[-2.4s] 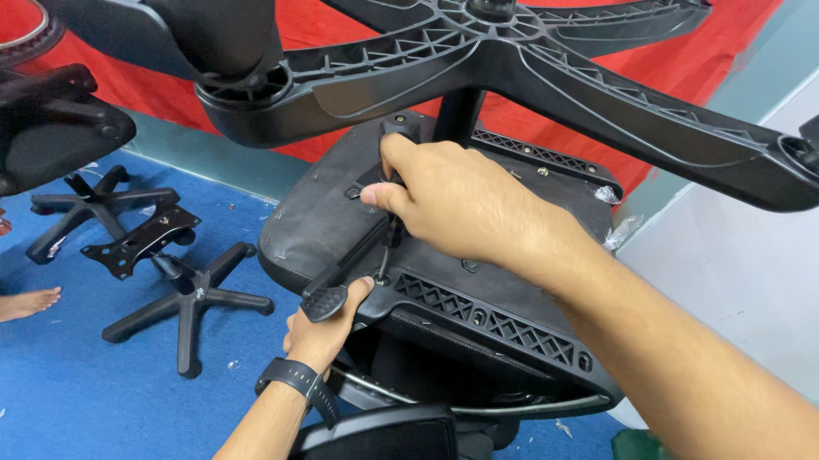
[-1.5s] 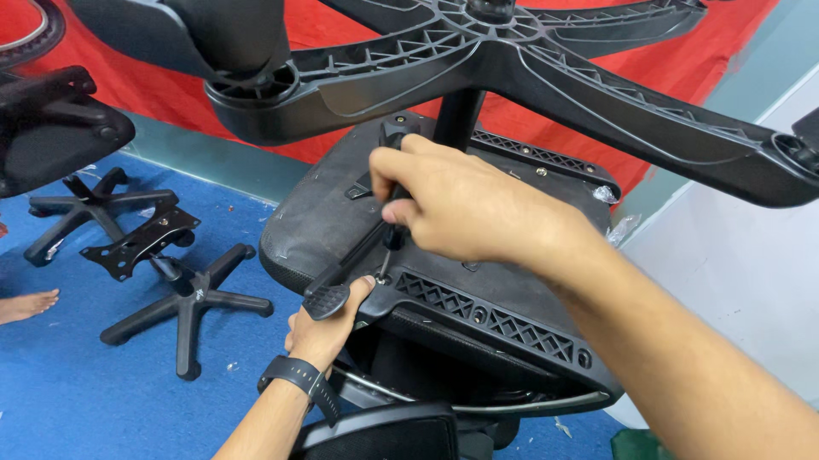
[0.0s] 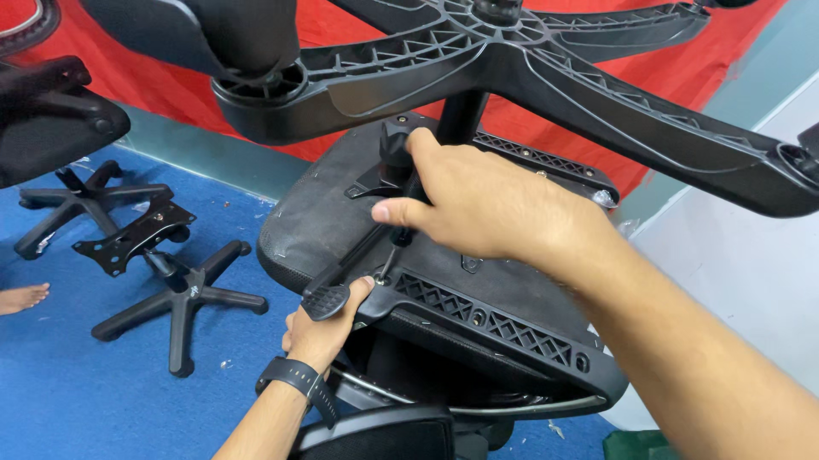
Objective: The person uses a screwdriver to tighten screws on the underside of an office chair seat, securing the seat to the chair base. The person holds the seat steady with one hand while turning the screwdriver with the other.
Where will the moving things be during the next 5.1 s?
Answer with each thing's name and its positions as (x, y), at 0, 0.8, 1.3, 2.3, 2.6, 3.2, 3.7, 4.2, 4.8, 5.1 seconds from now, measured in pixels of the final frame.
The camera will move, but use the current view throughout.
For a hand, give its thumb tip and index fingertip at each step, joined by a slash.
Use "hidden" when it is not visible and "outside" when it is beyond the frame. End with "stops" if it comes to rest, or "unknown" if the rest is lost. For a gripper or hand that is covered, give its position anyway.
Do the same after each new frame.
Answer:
black-handled screwdriver: (406, 225) (392, 224) (387, 227) (378, 227) (368, 227) (383, 218) (374, 222) (390, 220) stops
left hand: (374, 281)/(344, 290) (374, 279)/(348, 288) (378, 283)/(351, 287) (385, 282)/(361, 291) (387, 281)/(363, 293) (387, 281)/(365, 289) (389, 280)/(365, 291) (387, 278)/(358, 278) (382, 278)/(358, 286) (380, 280)/(358, 287)
right hand: (396, 210)/(439, 180) (376, 214)/(383, 192) (362, 203)/(376, 180) (348, 206)/(392, 178) (359, 231)/(353, 217) (354, 200)/(393, 170) (372, 236)/(364, 217) (370, 210)/(380, 179) (379, 203)/(390, 176) (374, 200)/(395, 157)

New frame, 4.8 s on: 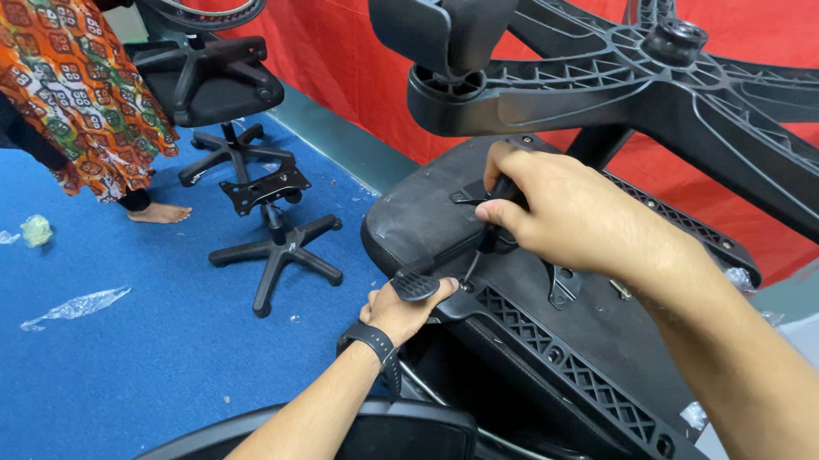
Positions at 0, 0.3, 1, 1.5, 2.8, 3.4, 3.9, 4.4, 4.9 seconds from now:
left hand: (457, 285)/(430, 286) (456, 286)/(430, 287) (447, 283)/(428, 275) (439, 283)/(429, 275) (453, 284)/(426, 282) stops
right hand: (484, 212)/(500, 190) (480, 209)/(510, 173) (477, 208)/(509, 190) (472, 201)/(518, 183) (486, 197)/(526, 194) (476, 226)/(478, 199) (467, 234)/(456, 195) (479, 225)/(482, 191) (490, 224)/(491, 200)

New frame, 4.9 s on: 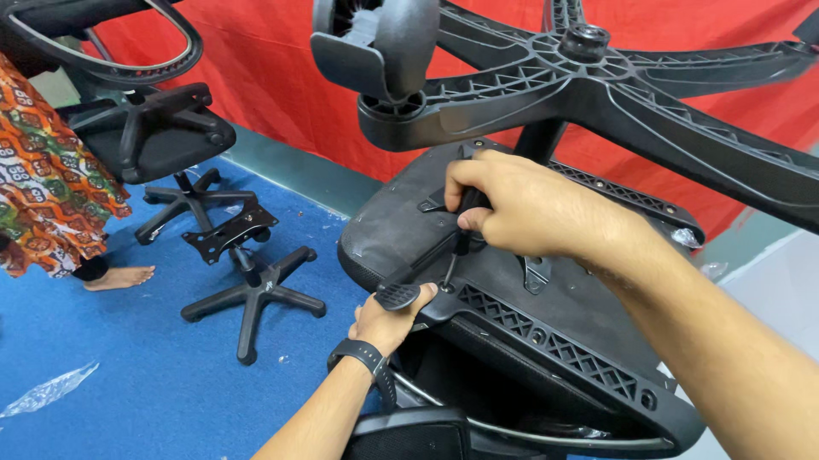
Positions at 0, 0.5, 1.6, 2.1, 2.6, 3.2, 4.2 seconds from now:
black-handled screwdriver: (465, 231) (464, 226) (477, 241) (527, 262) (530, 270) (496, 261) (506, 251)
left hand: (437, 287)/(415, 294) (431, 286)/(408, 288) (426, 286)/(409, 281) stops
right hand: (455, 226)/(453, 204) (446, 223)/(441, 199) (457, 215)/(487, 203) (537, 248)/(555, 236) (537, 274)/(545, 245) (505, 262)/(512, 248) (512, 248)/(519, 220)

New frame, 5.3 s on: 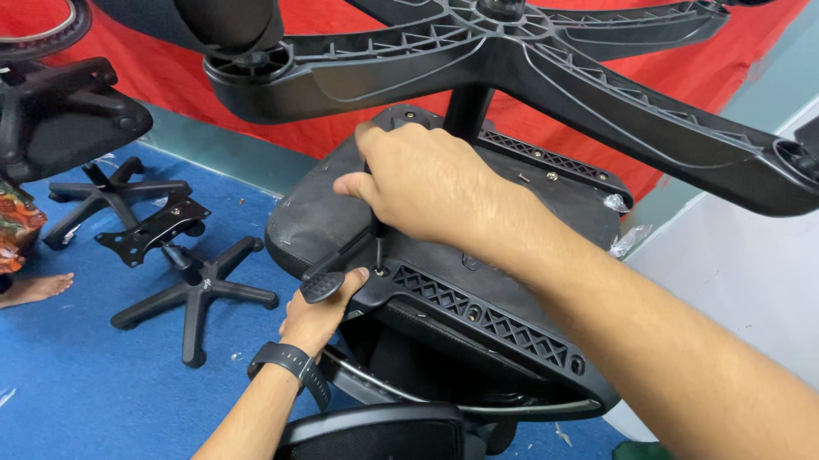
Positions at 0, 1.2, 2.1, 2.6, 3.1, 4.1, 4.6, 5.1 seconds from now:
black-handled screwdriver: (379, 220) (401, 210) (388, 218) (387, 212) (405, 206) (400, 200) (413, 202) (417, 207)
left hand: (366, 271)/(343, 269) (366, 270)/(343, 273) (368, 271)/(348, 275) (369, 271)/(351, 280) (376, 272)/(357, 283) (388, 272)/(370, 285) (386, 270)/(364, 283) (376, 272)/(360, 282)
right hand: (356, 190)/(385, 164) (393, 181)/(433, 159) (378, 228)/(370, 215) (365, 192)/(373, 130) (405, 176)/(429, 172) (400, 203)/(386, 149) (403, 175)/(437, 151) (417, 184)/(441, 171)

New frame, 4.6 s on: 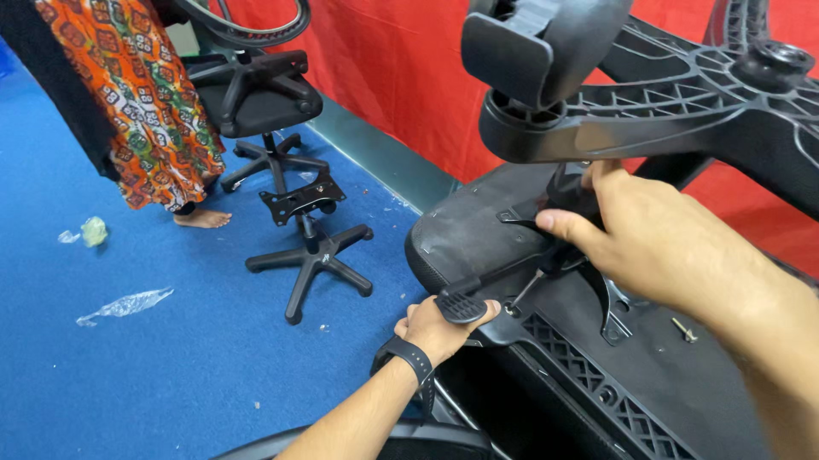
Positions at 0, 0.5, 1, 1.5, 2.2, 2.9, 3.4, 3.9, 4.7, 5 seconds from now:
black-handled screwdriver: (558, 252) (566, 260) (546, 258) (531, 259) (549, 263) (550, 257) (544, 261) (553, 262) (556, 260) (545, 258)
left hand: (501, 308)/(467, 312) (492, 308)/(465, 310) (487, 307)/(462, 304) (478, 304)/(458, 296) (477, 303)/(463, 296) (474, 301)/(462, 293) (477, 304)/(465, 303) (477, 303)/(467, 303) (477, 304)/(445, 299) (474, 301)/(448, 290)
right hand: (558, 223)/(599, 207) (576, 238)/(603, 230) (546, 230)/(575, 220) (516, 223)/(548, 205) (536, 265)/(544, 241) (539, 241)/(559, 189) (523, 257)/(513, 200) (541, 271)/(517, 214) (541, 242)/(546, 219) (542, 218)/(598, 210)

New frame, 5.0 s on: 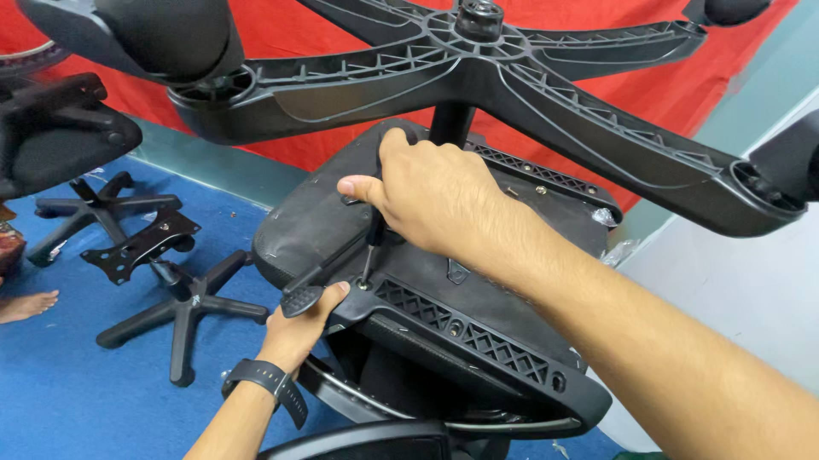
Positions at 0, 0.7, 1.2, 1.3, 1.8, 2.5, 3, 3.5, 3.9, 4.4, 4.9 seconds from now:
black-handled screwdriver: (376, 227) (370, 236) (413, 244) (416, 251) (424, 271) (413, 254) (405, 250) (371, 228) (361, 225) (368, 231) (367, 239)
left hand: (345, 286)/(327, 283) (348, 285)/(321, 294) (357, 283)/(292, 298) (352, 291)/(319, 309) (359, 286)/(335, 283) (358, 285)/(351, 276) (356, 283)/(350, 274) (357, 284)/(354, 267) (357, 283)/(351, 268) (358, 281)/(345, 274) (357, 282)/(344, 272)
right hand: (359, 192)/(412, 172) (376, 237)/(356, 223) (413, 249)/(411, 216) (421, 254)/(423, 220) (442, 282)/(446, 257) (418, 265)/(426, 232) (416, 258)/(413, 228) (342, 222)/(370, 179) (341, 211)/(351, 172) (340, 197)/(386, 176) (351, 208)/(381, 184)

